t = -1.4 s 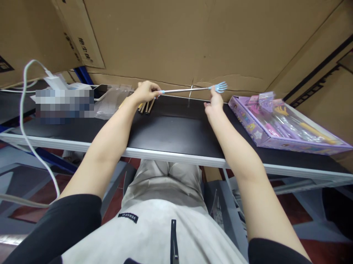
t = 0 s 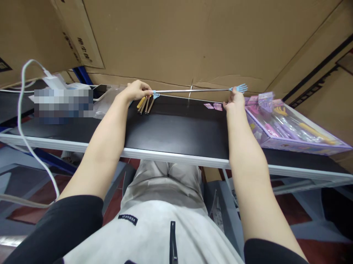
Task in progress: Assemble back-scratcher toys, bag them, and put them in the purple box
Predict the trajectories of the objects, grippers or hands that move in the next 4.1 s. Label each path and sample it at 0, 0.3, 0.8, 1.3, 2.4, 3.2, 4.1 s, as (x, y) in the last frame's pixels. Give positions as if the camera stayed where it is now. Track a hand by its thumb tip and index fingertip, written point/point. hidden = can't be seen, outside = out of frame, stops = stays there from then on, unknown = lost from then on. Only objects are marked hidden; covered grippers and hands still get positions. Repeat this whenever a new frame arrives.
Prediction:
blue telescopic back scratcher: (193, 91) (192, 93) (185, 96) (179, 105) (187, 107) (185, 107) (179, 106)

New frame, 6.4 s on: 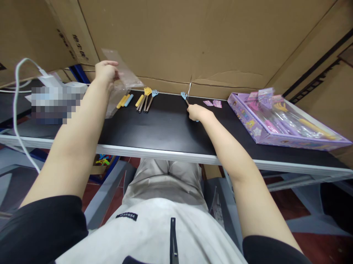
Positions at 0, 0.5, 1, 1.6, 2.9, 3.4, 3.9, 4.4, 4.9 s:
long clear plastic bag: (121, 70) (148, 75) (150, 69) (153, 82) (155, 88) (152, 90) (147, 95) (149, 98) (146, 96)
left hand: (118, 74)/(118, 64) (150, 84)/(148, 71) (152, 86)/(150, 68) (151, 79)/(147, 70) (151, 81)/(150, 82) (170, 107)/(173, 83) (161, 98)/(164, 98) (164, 103)/(167, 102) (161, 101)/(164, 101)
right hand: (193, 117)/(188, 115) (191, 116)/(187, 113) (185, 89)/(181, 95) (182, 98)/(179, 98) (183, 101)/(182, 97) (179, 101)/(178, 98) (176, 103)/(176, 101) (169, 100)/(181, 104) (173, 107)/(178, 105)

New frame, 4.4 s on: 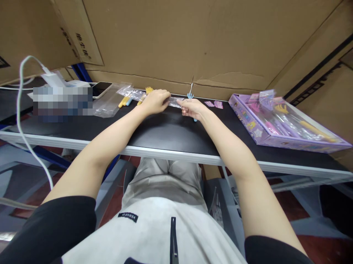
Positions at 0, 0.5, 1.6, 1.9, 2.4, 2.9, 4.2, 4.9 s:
blue telescopic back scratcher: (193, 108) (193, 108) (195, 108) (194, 96) (190, 100) (188, 101) (161, 100) (157, 98)
long clear plastic bag: (151, 98) (148, 95) (138, 96) (138, 95) (135, 93) (136, 94) (149, 98) (151, 97)
left hand: (166, 103)/(169, 102) (163, 101)/(166, 101) (153, 103)/(156, 101) (150, 102)/(155, 99) (149, 99)/(153, 96) (151, 100)/(154, 98) (161, 103)/(165, 103) (157, 102)/(161, 102)
right hand: (171, 100)/(183, 104) (175, 108)/(180, 105) (197, 113)/(196, 112) (203, 105)/(203, 104) (201, 102)/(207, 100) (196, 102)/(202, 100) (176, 108)/(179, 106) (179, 107)/(183, 106)

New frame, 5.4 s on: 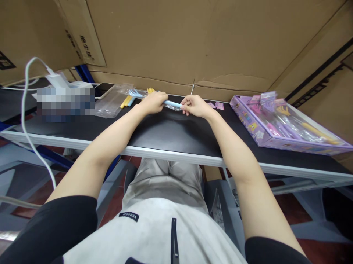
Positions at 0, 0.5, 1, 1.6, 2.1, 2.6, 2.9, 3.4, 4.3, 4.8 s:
blue telescopic back scratcher: (157, 100) (167, 104) (173, 105) (177, 106) (179, 109) (181, 110) (186, 110) (190, 111) (187, 110) (173, 112)
long clear plastic bag: (152, 99) (166, 103) (173, 104) (177, 105) (179, 107) (181, 108) (186, 108) (190, 110) (187, 109) (174, 111)
left hand: (161, 104)/(166, 104) (168, 108)/(176, 106) (171, 115)/(179, 113) (177, 120)/(184, 113) (170, 112)/(180, 113) (166, 111)/(175, 112) (167, 111)/(176, 113) (168, 111)/(175, 114) (173, 110)/(180, 110) (172, 112)/(175, 113)
right hand: (175, 111)/(181, 108) (170, 116)/(176, 117) (175, 117)/(177, 119) (181, 121)/(183, 125) (182, 116)/(182, 117) (181, 116)/(179, 112) (185, 117)/(184, 114) (188, 118)/(190, 116) (190, 117)/(190, 116) (184, 113)/(179, 112)

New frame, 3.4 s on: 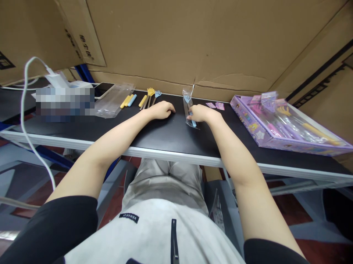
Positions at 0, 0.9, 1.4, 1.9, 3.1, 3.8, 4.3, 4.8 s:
blue telescopic back scratcher: (190, 111) (187, 110) (173, 112) (167, 113) (164, 112) (168, 113) (167, 113) (158, 114)
long clear plastic bag: (190, 110) (187, 109) (174, 111) (169, 112) (167, 111) (169, 112) (170, 112) (159, 114)
small pink-purple header card: (211, 105) (211, 105) (211, 105) (211, 105) (206, 107) (194, 104) (196, 103) (198, 101)
left hand: (168, 111)/(175, 114) (174, 110)/(180, 110) (172, 112)/(175, 113) (171, 111)/(168, 114) (159, 112)/(166, 112) (160, 113)/(167, 114) (160, 114)/(166, 114) (196, 113)/(190, 101)
right hand: (188, 119)/(190, 116) (191, 117)/(190, 116) (185, 113)/(179, 112) (214, 107)/(212, 107) (204, 109)/(208, 108) (193, 102)/(194, 104) unknown

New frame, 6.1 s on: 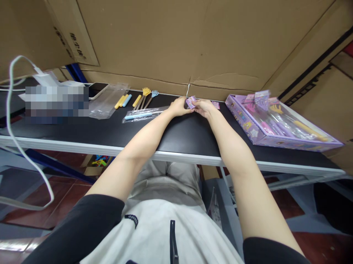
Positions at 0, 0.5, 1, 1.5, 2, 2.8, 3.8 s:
blue telescopic back scratcher: (149, 114) (148, 115) (149, 114) (149, 115) (153, 113) (154, 112) (167, 98)
long clear plastic bag: (152, 114) (152, 114) (152, 113) (152, 114) (156, 112) (156, 111) (168, 96)
small pink-purple header card: (191, 102) (190, 103) (188, 104) (187, 103) (187, 103) (189, 100) (182, 68)
left hand: (191, 111)/(187, 103) (189, 110)/(187, 103) (190, 111)/(188, 104) (188, 109)/(187, 102) (187, 111)/(186, 100) (187, 108)/(188, 97) (171, 95)/(168, 92)
right hand: (191, 104)/(192, 102) (191, 102)/(192, 102) (188, 106)/(192, 105) (190, 102)/(188, 103) (192, 102)/(189, 103) (190, 102)/(191, 100) (193, 98)/(196, 93)

